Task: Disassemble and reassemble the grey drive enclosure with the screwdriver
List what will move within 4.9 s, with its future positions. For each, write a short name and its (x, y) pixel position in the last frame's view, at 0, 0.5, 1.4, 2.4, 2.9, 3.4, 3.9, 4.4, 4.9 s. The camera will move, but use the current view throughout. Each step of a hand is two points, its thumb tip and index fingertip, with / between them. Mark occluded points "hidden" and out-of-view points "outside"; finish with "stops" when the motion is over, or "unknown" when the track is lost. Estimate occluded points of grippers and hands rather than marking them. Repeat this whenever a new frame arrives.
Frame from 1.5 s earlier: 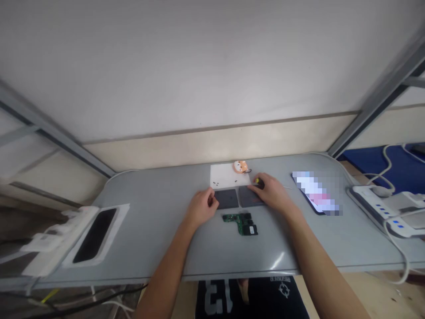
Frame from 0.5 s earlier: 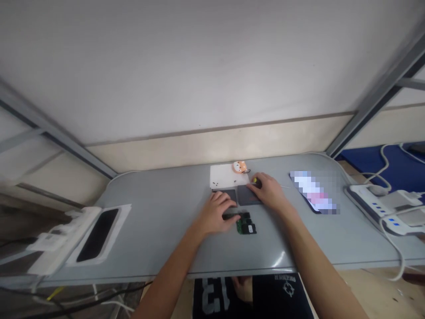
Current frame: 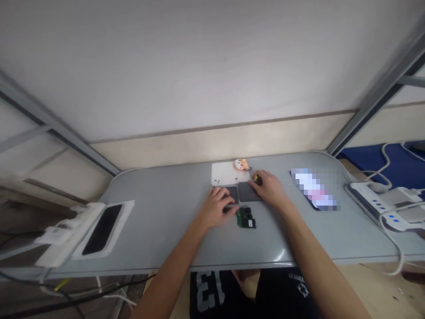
left hand: (236, 206)/(233, 205) (215, 190)/(215, 184) stops

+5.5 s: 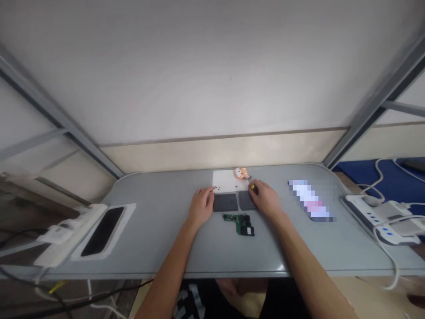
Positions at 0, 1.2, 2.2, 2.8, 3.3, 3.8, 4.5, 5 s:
black and yellow screwdriver: (255, 189) (257, 188) (256, 189) (255, 189) (256, 189) (257, 189) (260, 188) (253, 233)
right hand: (250, 187)/(250, 190) (252, 187)/(252, 189) (252, 188)/(251, 190) (251, 188)/(250, 190) (252, 188)/(251, 190) (253, 187)/(252, 190) (256, 186)/(255, 188) (242, 238)/(242, 222)

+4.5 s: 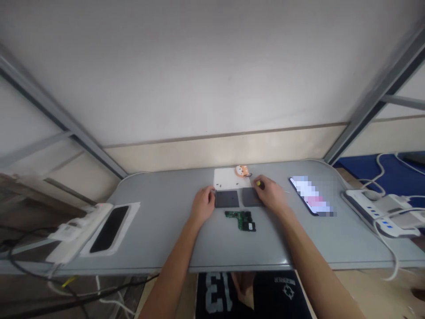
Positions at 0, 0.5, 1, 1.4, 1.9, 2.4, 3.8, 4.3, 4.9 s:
black and yellow screwdriver: (261, 184) (255, 228) (247, 203) (237, 197) (243, 190) (255, 173) (261, 172) (261, 173) (256, 176)
green circuit board: (243, 220) (242, 219) (237, 199) (228, 195) (232, 199) stops
left hand: (211, 194)/(216, 191) (211, 195)/(216, 191) (212, 195)/(217, 192) (212, 195)/(217, 193) (213, 197)/(217, 192) (237, 209)/(240, 192) (236, 208)/(239, 192) (234, 198)/(235, 188) (231, 192)/(230, 193)
right hand: (257, 183)/(256, 185) (244, 233)/(243, 218) (241, 209)/(242, 202) (231, 203)/(232, 197) (237, 192)/(233, 185) (255, 162)/(254, 174) (263, 161)/(259, 171) (267, 159)/(262, 171) (261, 162)/(256, 174)

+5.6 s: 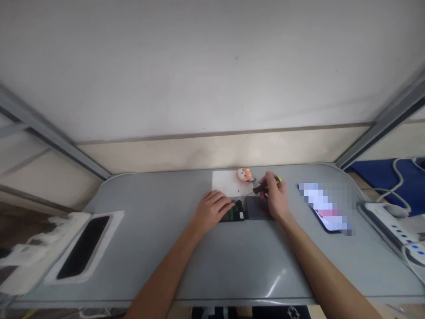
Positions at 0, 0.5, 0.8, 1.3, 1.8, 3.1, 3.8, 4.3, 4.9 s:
black and yellow screwdriver: (262, 187) (262, 188) (262, 188) (262, 191) (259, 193) (255, 195) (259, 197) (261, 194) (260, 186)
left hand: (233, 205)/(231, 205) (234, 206)/(233, 205) (233, 205)/(233, 205) (239, 220)/(240, 198) (238, 221)/(242, 202) (239, 222)/(236, 209) (238, 222)/(237, 209) (238, 214)/(238, 206) (231, 205)/(234, 206)
right hand: (265, 172)/(261, 185) (266, 171)/(261, 185) (267, 171)/(262, 185) (258, 178)/(259, 192) (252, 182)/(253, 194) (248, 186)/(250, 196) (251, 188)/(256, 199) (261, 181)/(259, 194) (265, 172)/(260, 185)

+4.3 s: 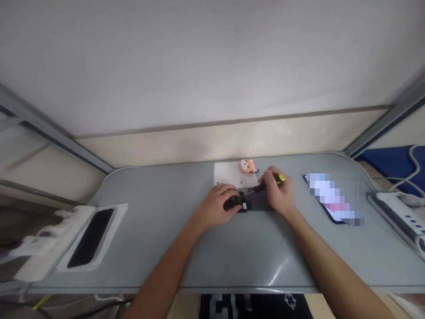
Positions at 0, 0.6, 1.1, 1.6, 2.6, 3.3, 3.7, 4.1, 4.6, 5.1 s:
black and yellow screwdriver: (264, 185) (263, 178) (267, 177) (266, 180) (266, 181) (264, 176) (259, 179) (256, 180) stops
grey enclosure cover: (260, 200) (260, 200) (268, 204) stops
left hand: (240, 206)/(240, 198) (233, 197)/(236, 198) (234, 197)/(234, 199) (236, 198)/(236, 199) (235, 198)/(236, 198) (236, 197)/(237, 196) (241, 212)/(241, 187) (241, 212)/(243, 191) (241, 213)/(244, 193) (241, 211)/(240, 202)
right hand: (264, 172)/(262, 185) (269, 163)/(263, 176) (272, 159)/(266, 174) (270, 162)/(265, 176) (269, 164)/(266, 179) (271, 165)/(269, 168) (259, 173)/(259, 172) (252, 177)/(253, 176) (251, 178)/(251, 177) (250, 178)/(254, 181)

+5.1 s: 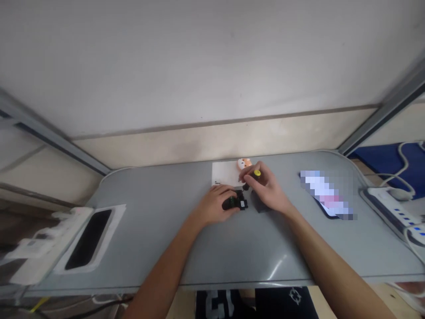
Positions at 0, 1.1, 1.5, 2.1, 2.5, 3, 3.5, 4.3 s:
right hand: (246, 176)/(251, 179) (255, 162)/(249, 171) (260, 159)/(250, 169) (251, 165)/(246, 174) (256, 160)/(246, 164) (258, 159)/(249, 166) (256, 160)/(248, 166) (257, 159)/(252, 168)

